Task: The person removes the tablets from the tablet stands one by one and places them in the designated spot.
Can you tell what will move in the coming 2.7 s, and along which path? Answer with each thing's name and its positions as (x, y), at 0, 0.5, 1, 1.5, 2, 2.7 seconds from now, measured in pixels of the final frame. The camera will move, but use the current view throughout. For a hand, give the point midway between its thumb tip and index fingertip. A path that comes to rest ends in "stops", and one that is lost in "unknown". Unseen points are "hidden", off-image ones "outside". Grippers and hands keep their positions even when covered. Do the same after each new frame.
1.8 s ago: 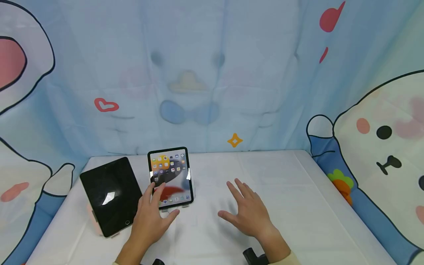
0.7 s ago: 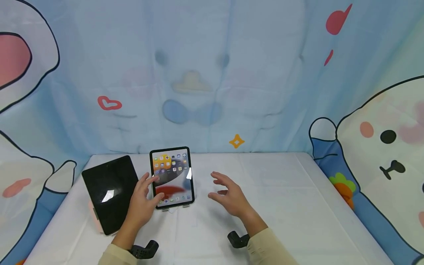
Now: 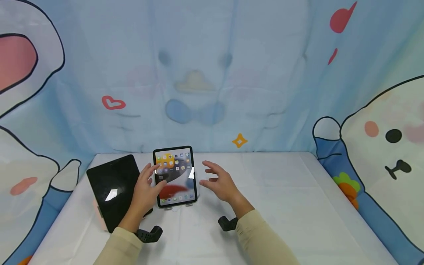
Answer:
left hand: (176, 171) (176, 167) (175, 165) stops
right hand: (213, 170) (206, 164) (201, 162) (200, 161) stops

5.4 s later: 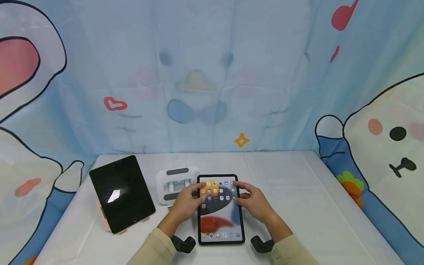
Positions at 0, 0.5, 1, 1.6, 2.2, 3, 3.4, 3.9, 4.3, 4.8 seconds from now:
tablet with lit home screen: (220, 208) (223, 213) (225, 217) (226, 220) stops
left hand: (217, 189) (220, 194) (222, 197) (223, 201) (222, 201) stops
right hand: (245, 188) (247, 193) (248, 196) (250, 199) stops

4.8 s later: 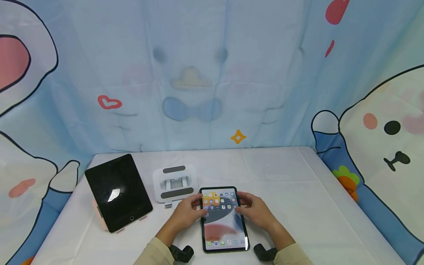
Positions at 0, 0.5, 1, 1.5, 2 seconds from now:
left hand: (218, 200) (217, 200) (217, 201) (202, 195) (171, 186)
right hand: (247, 198) (247, 199) (247, 198) (239, 189) (214, 181)

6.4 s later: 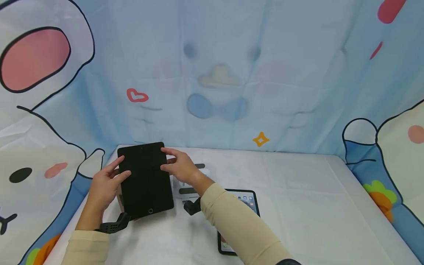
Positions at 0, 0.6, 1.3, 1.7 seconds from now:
black tablet with dark screen: (145, 181) (159, 181) (178, 184) (191, 187)
left hand: (141, 161) (154, 162) (173, 163) (186, 166)
right hand: (175, 156) (190, 156) (208, 158) (220, 162)

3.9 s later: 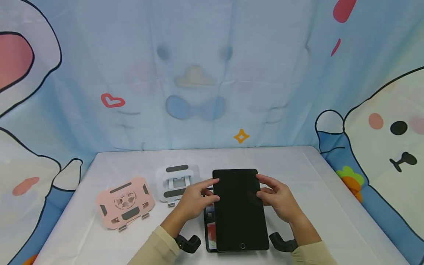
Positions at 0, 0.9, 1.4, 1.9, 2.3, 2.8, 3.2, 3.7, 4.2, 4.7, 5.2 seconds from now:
black tablet with dark screen: (240, 209) (258, 211) (264, 214) (269, 217) (272, 218) stops
left hand: (231, 186) (248, 189) (254, 191) (260, 194) (261, 196) stops
right hand: (266, 182) (283, 184) (289, 187) (294, 189) (295, 189) (295, 190) (295, 190) (294, 191) stops

